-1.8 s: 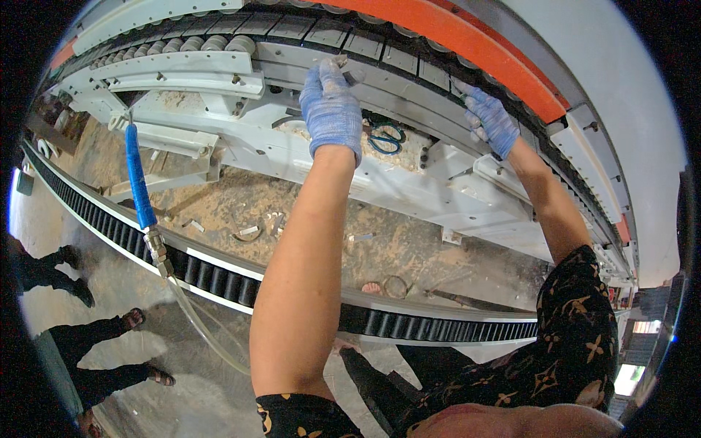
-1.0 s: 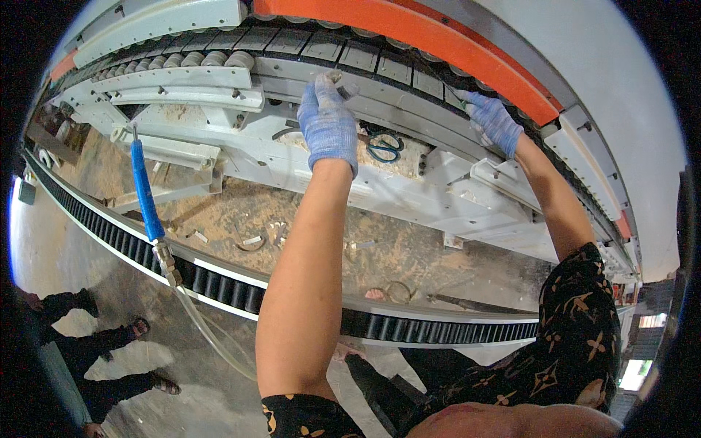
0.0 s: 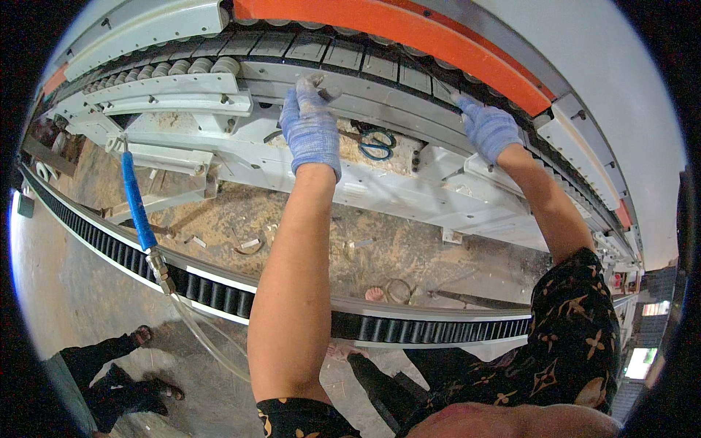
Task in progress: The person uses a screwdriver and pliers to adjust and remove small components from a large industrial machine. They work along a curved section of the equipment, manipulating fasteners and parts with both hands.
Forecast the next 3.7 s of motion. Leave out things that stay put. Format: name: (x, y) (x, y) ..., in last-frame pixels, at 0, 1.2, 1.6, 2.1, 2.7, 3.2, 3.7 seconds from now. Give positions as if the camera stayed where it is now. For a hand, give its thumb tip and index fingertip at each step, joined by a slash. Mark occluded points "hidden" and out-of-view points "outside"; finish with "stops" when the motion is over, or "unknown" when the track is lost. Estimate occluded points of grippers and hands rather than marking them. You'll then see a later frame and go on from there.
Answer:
green-handled screwdriver: (449, 92) (446, 84) (445, 84) (445, 84) (450, 88) (454, 91) (472, 108)
right hand: (469, 115)/(458, 98) (463, 100)/(451, 85) (463, 100)/(451, 86) (466, 104)/(452, 88) (470, 108)/(458, 91) (478, 111)/(463, 95) (484, 133)/(476, 112)

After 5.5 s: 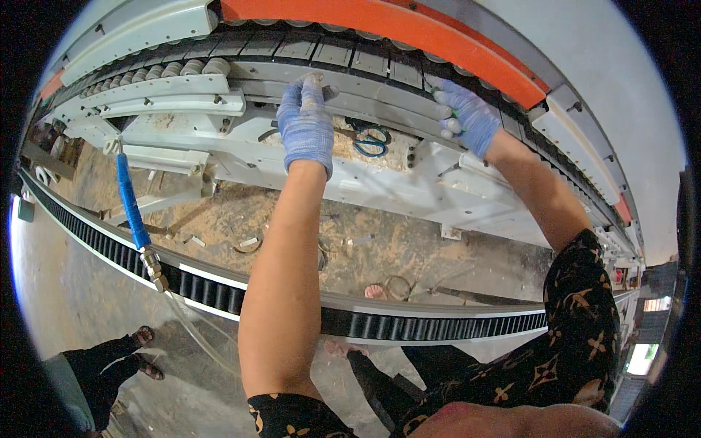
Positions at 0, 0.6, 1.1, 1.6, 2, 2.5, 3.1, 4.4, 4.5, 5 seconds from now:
green-handled screwdriver: (428, 82) (433, 89) (440, 92) (441, 98) (437, 99) (437, 104) (427, 95) (436, 89) (436, 87) (429, 89)
right hand: (436, 93)/(428, 84) (442, 90)/(449, 93) (451, 95)/(456, 98) (450, 104)/(438, 91) (438, 114)/(428, 96) (441, 113)/(436, 97) (429, 104)/(424, 88) (445, 101)/(436, 85) (442, 100)/(432, 84) (436, 97)/(428, 84)

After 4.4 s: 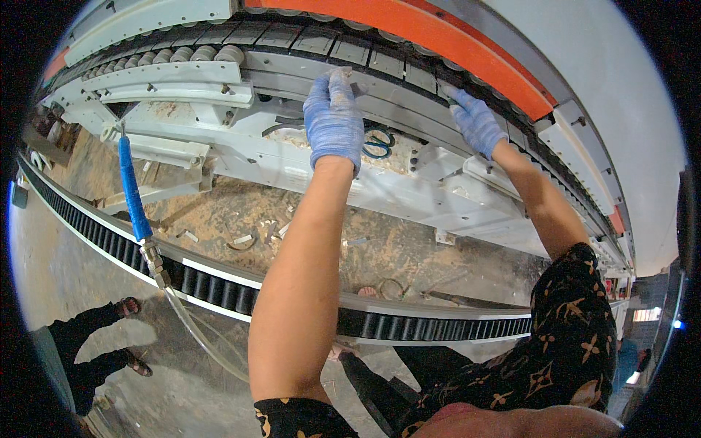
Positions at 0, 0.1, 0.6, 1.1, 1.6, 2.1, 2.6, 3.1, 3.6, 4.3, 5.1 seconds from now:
green-handled screwdriver: (446, 95) (446, 93) (441, 95) (439, 99) (449, 97) (445, 87) (451, 88) (473, 113) (448, 87) (450, 89) (454, 94)
right hand: (454, 108)/(445, 92) (451, 106)/(442, 91) (447, 103)/(440, 90) (444, 110)/(437, 98) (455, 108)/(449, 90) (463, 108)/(452, 90) (469, 107)/(456, 90) (485, 136)/(478, 114) (463, 109)/(453, 92) (472, 109)/(458, 92) (482, 123)/(465, 101)

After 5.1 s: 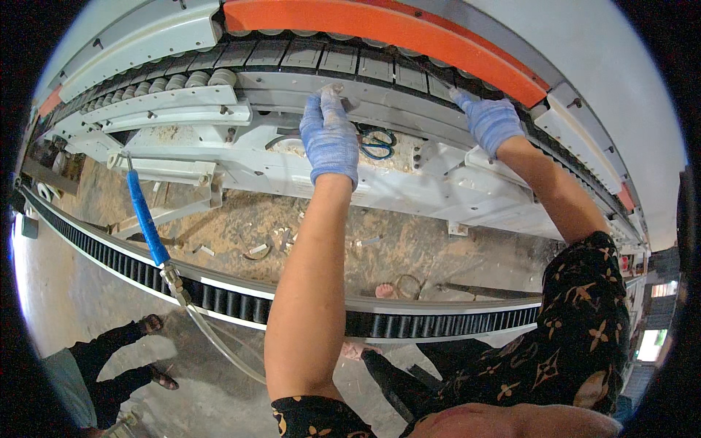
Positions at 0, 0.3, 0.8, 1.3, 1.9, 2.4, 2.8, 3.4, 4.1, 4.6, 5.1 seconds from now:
green-handled screwdriver: (447, 89) (452, 92) (473, 108) (445, 85) (445, 86) (442, 83) (445, 85) (452, 91) (458, 93) (453, 90) (449, 90)
left hand: (327, 89)/(342, 88) (328, 89)/(340, 88) (317, 96)/(332, 93) (319, 91)/(333, 90) (324, 89)/(338, 89) (324, 95)/(335, 92) (310, 91)/(325, 87) (320, 88)/(331, 91) (325, 86)/(339, 85) (325, 91)/(337, 91) (330, 88)/(344, 89)
right hand: (477, 114)/(458, 94) (481, 116)/(463, 98) (500, 141)/(491, 117) (468, 107)/(454, 91) (462, 108)/(451, 88) (464, 103)/(450, 85) (474, 105)/(453, 87) (477, 113)/(458, 93) (486, 119)/(468, 101) (466, 108)/(457, 95) (457, 100)/(447, 89)

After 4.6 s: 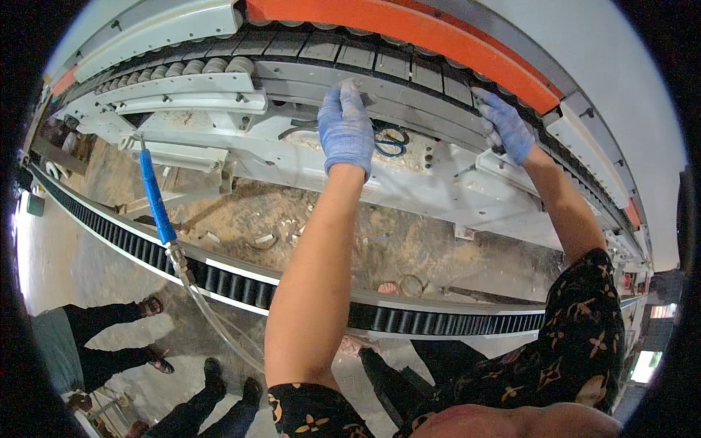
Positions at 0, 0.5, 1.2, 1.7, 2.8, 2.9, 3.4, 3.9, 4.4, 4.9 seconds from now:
green-handled screwdriver: (472, 93) (467, 93) (465, 100) (466, 104) (466, 99) (465, 100) (466, 104) (469, 109) (456, 98) (434, 103)
right hand: (484, 111)/(476, 98) (475, 103)/(466, 92) (469, 105)/(462, 99) (474, 111)/(465, 101) (470, 106)/(464, 95) (469, 106)/(463, 99) (469, 114)/(464, 116) (473, 119)/(466, 109) (461, 103)/(457, 98) (434, 111)/(421, 106)

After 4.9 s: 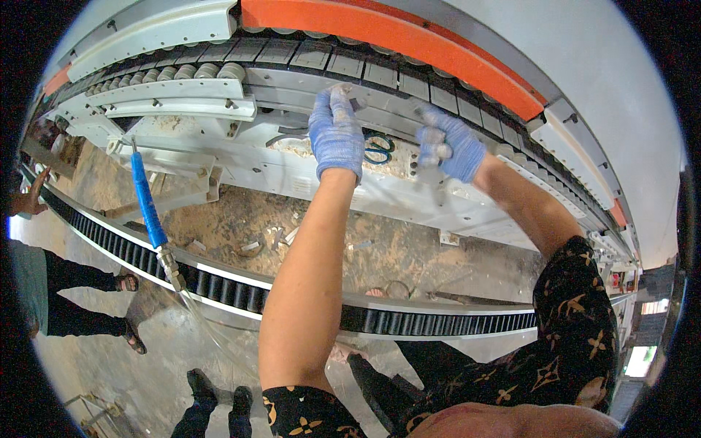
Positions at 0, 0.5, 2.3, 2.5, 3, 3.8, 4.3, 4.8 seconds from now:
green-handled screwdriver: (417, 112) (443, 111) (432, 103) (435, 106) (437, 109) (434, 103) (452, 121) (440, 148)
right hand: (417, 119)/(404, 114) (447, 118)/(442, 108) (437, 105)/(442, 112) (442, 110)/(448, 116) (442, 115)/(437, 107) (442, 106)/(441, 112) (462, 127)/(456, 126) (457, 150)/(437, 139)

